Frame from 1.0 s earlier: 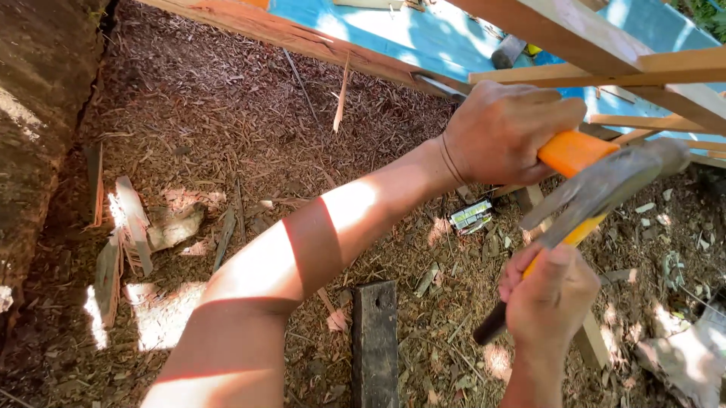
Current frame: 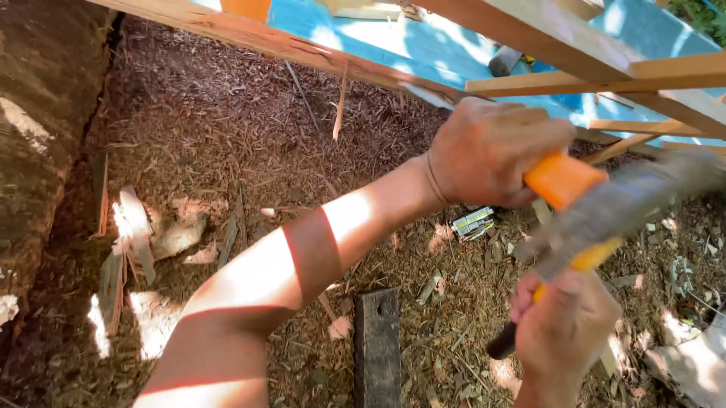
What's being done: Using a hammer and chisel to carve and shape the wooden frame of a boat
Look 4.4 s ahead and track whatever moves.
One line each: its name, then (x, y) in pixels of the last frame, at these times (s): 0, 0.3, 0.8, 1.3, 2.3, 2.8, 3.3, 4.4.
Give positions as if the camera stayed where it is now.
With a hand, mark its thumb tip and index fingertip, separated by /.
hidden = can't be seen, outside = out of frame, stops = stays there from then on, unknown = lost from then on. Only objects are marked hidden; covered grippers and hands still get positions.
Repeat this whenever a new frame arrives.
wide chisel with orange handle: (547, 175) (529, 172) (547, 173) (528, 165) (533, 179) (528, 238) (507, 242) (494, 243)
claw hammer with yellow and black handle: (584, 256) (590, 297) (594, 290) (620, 364) (576, 342) (500, 344) (486, 348) (466, 337)
left hand: (569, 156)/(554, 146) (544, 158)/(534, 151) (554, 166)/(554, 138) (537, 153)/(532, 143) (566, 210)/(562, 196) (559, 237)/(556, 220) (541, 244)/(539, 222) (530, 233)/(497, 225)
right hand: (575, 265)/(529, 293) (576, 293)/(534, 297) (590, 300)/(538, 311) (619, 376)/(559, 343) (600, 361)/(521, 347) (517, 347)/(459, 351) (474, 353)/(447, 353) (479, 337)/(432, 332)

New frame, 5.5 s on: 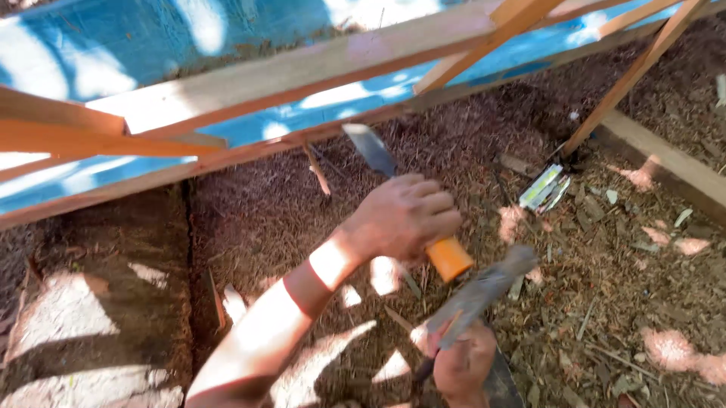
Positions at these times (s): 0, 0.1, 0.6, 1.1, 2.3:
wide chisel with orange handle: (442, 249) (436, 256) (412, 261) (390, 250) (379, 183)
claw hammer with yellow and black handle: (463, 320) (473, 334) (476, 353) (449, 355) (505, 323)
left hand: (440, 235)/(443, 229) (451, 224)/(446, 223) (438, 227)/(418, 232) (420, 210)/(396, 222) (382, 193)/(370, 175)
right hand: (459, 328)/(433, 347) (471, 321)/(443, 352) (450, 362)/(433, 353) (419, 332)/(419, 332) (521, 319)/(479, 340)

